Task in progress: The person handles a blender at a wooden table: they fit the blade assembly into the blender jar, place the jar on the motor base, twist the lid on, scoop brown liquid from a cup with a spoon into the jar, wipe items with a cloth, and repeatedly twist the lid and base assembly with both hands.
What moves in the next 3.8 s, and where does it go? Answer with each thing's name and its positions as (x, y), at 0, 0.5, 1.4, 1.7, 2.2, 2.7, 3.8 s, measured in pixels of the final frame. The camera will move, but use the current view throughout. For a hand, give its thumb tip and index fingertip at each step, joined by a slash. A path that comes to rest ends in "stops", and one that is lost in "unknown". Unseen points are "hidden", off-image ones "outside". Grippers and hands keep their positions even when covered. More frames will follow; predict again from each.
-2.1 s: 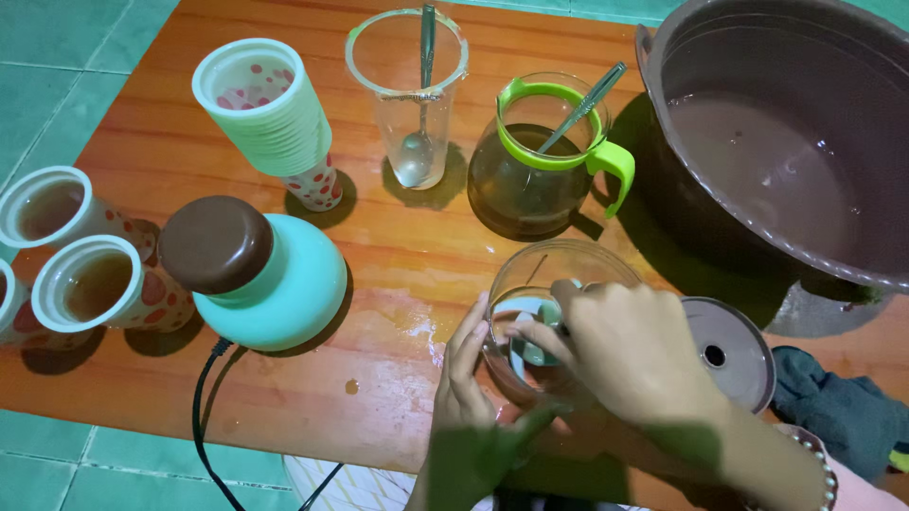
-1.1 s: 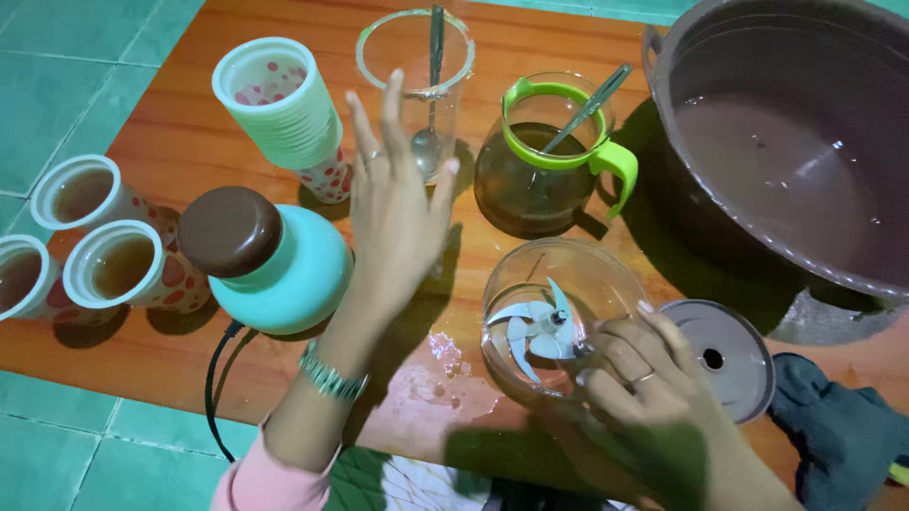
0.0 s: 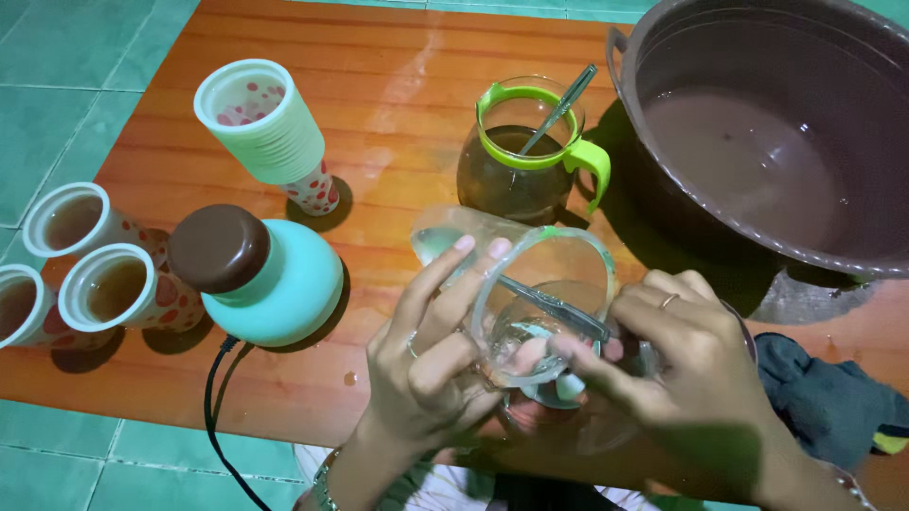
tall clear plastic cup: (514, 288) (505, 257) (511, 238) (510, 230) (514, 225) (450, 179) (394, 112)
long metal spoon: (518, 290) (549, 287) (642, 303) (684, 333) (692, 358) (436, 209) (369, 115)
left hand: (552, 334)/(476, 339) (538, 312)/(482, 328) (543, 307)/(454, 237) (542, 298)/(455, 226) (539, 297)/(458, 214) (464, 235)/(427, 199) (572, 462)/(544, 331)
right hand: (575, 362)/(616, 350) (650, 304)/(636, 343) (806, 315)/(784, 363) (830, 335)/(794, 361) (819, 369)/(797, 359) (622, 280)/(645, 218) (560, 119)/(550, 138)

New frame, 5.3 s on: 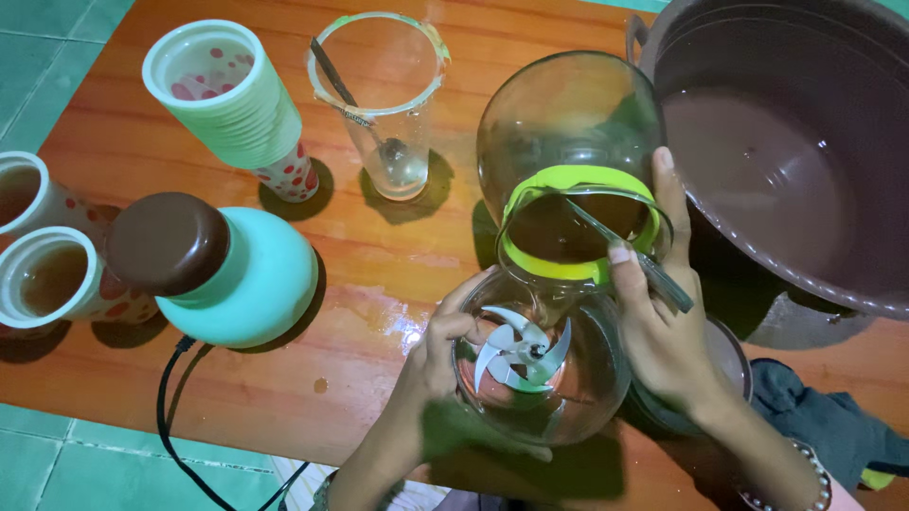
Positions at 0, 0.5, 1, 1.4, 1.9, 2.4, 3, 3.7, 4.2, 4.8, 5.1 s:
glass pitcher with green handle: (574, 177) (578, 175) (551, 181) (537, 161) stops
clear blender jar: (541, 358) (541, 355) (541, 360) (541, 369) (540, 379) stops
red-dotted plastic cup: (205, 67) (205, 67) (205, 67) (205, 67) (205, 67) (205, 67) (205, 67) (203, 104) (189, 92) (282, 115) (380, 263)
left hand: (541, 420)/(476, 328) (543, 418)/(480, 323) (530, 383)/(482, 327) (488, 350)/(474, 333) (437, 398)/(365, 327) (275, 353)/(191, 335) (211, 254)/(112, 195) (250, 153)/(64, 6) (270, 138)/(111, 13) (243, 138)/outside (277, 273)/(160, 152)
right hand: (617, 248)/(670, 159) (622, 243)/(680, 157) (605, 221)/(638, 129) (586, 150)/(575, 148) (581, 246)/(617, 170) (633, 398)/(644, 325) (636, 337)/(635, 263) (194, 156)/(179, 70) (174, 136)/(130, 36) (253, 211)/(195, 15) (370, 317)/(340, 227)

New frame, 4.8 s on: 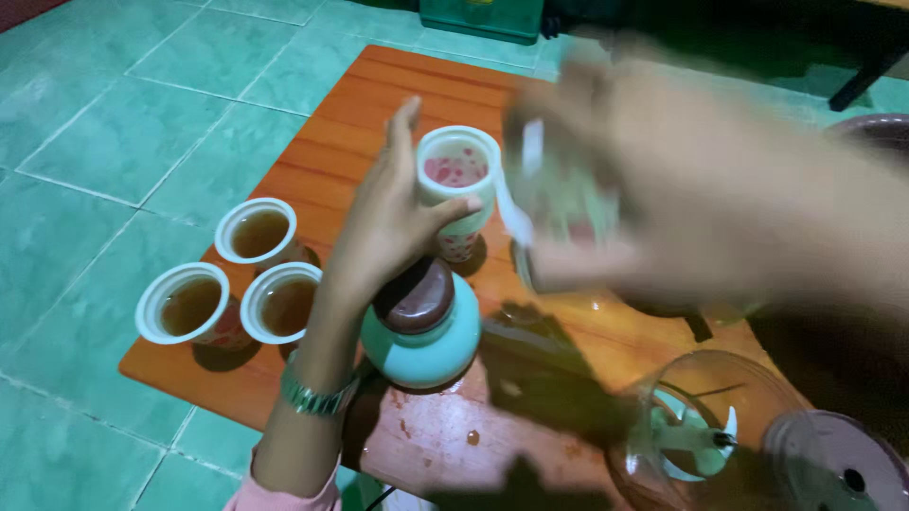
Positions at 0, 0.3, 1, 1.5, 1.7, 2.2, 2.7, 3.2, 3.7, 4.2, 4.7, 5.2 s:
clear blender jar: (710, 433) (710, 433) (716, 426) (745, 421) (772, 419) (833, 459) (772, 440) (761, 441) (728, 434) (731, 441) (703, 430) (720, 449)
round gray-brown blender lid: (841, 471) (841, 471) (848, 476) (880, 472) outside outside (830, 417) (813, 425) (776, 419) (790, 424) (790, 424) hidden
teal blender motor with brown top: (420, 321) (420, 321) (420, 321) (420, 321) (420, 321) (420, 321) (420, 321) (420, 321) (420, 321) (426, 304) (475, 364) (872, 365)
red-dotted plastic cup: (561, 192) (555, 308) (600, 307) stops
left hand: (480, 200)/(415, 98) (534, 299)/(507, 209) (708, 501)/(671, 385) (754, 475)/(732, 370) (783, 470)/(746, 351) (804, 457)/(741, 336) (738, 405)/(719, 323) (682, 410)/(712, 335) (697, 412)/(705, 343) (464, 306)/(365, 257) (571, 355)/(482, 290) outside
right hand: (549, 253)/(539, 131) (551, 350)/(533, 274) (812, 507)/(812, 418) outside/(833, 393) outside (815, 493)/outside outside/(884, 411) outside/(802, 417) (723, 503)/(817, 422) outside/(842, 425) (708, 497)/(813, 393) (705, 467)/(794, 359)

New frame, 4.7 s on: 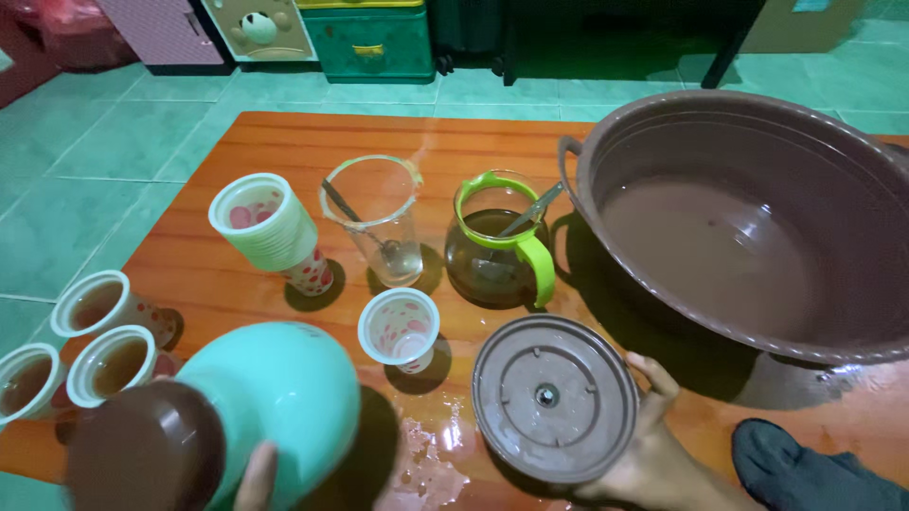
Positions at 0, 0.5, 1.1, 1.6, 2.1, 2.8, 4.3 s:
clear blender jar: (547, 419) (562, 434) (563, 449) (563, 462) hidden hidden hidden
teal blender motor with brown top: (227, 419) (590, 336) (587, 348) (588, 367) (585, 374) (586, 369) (593, 365)
left hand: (340, 386)/(218, 345) (624, 379)/(585, 243) (620, 402)/(551, 266) (581, 421)/(609, 294) (574, 431)/(546, 286) (606, 426)/(567, 323) (625, 423)/(566, 320)
right hand: (567, 484)/(626, 362) (557, 455)/(613, 331) (562, 456)/(584, 340) (571, 476)/(558, 381) (593, 498)/(657, 371) (600, 429)/(633, 343) (605, 429)/(644, 341)

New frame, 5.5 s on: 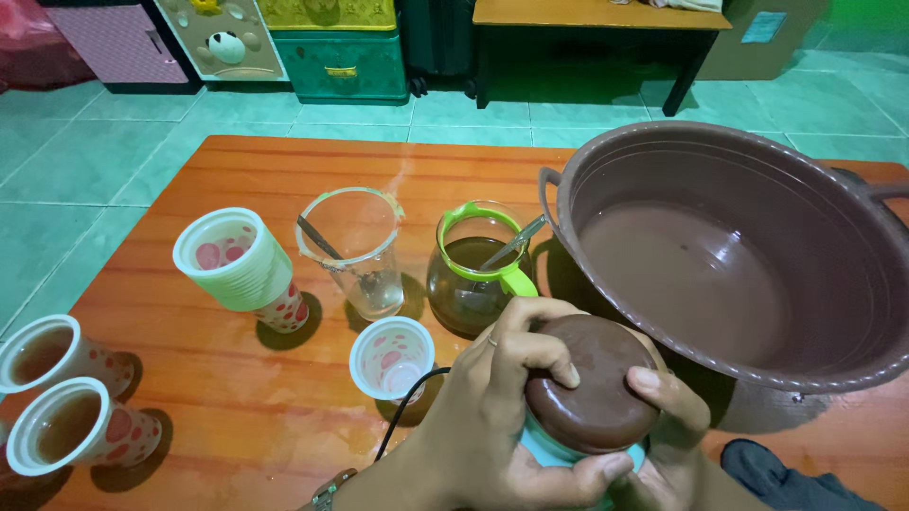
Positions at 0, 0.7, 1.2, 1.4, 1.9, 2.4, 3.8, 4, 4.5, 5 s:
teal blender motor with brown top: (587, 405) (587, 404) (583, 414) (577, 387) (562, 325) (564, 329) stops
left hand: (620, 469)/(555, 364) (621, 468)/(556, 365) (598, 495)/(554, 370) (594, 444)/(545, 331) (576, 327)/(533, 243) (579, 330)/(540, 246) (582, 342)/(542, 251) (581, 342)/(540, 253) (586, 353)/(541, 246) (578, 352)/(549, 243)
right hand: (606, 475)/(647, 380) (605, 480)/(648, 386) (590, 485)/(649, 386) (590, 442)/(641, 338) (577, 344)/(604, 231) (587, 349)/(614, 235) (595, 353)/(616, 250) (600, 344)/(616, 248) (599, 353)/(614, 240) (588, 353)/(615, 239)

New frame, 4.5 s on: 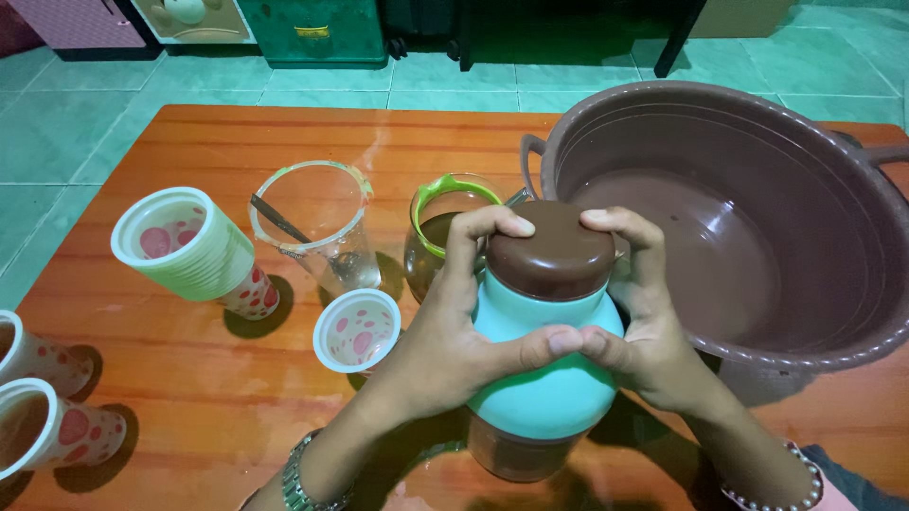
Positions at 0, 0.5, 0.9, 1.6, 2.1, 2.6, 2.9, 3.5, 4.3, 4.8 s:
right hand: (581, 343)/(598, 217) (569, 342)/(600, 216) (572, 344)/(600, 215) (569, 347)/(598, 213) (567, 346)/(598, 213) (569, 341)/(603, 215) (572, 342)/(606, 217) (576, 340)/(616, 203) (577, 350)/(622, 211) (581, 356)/(605, 231)

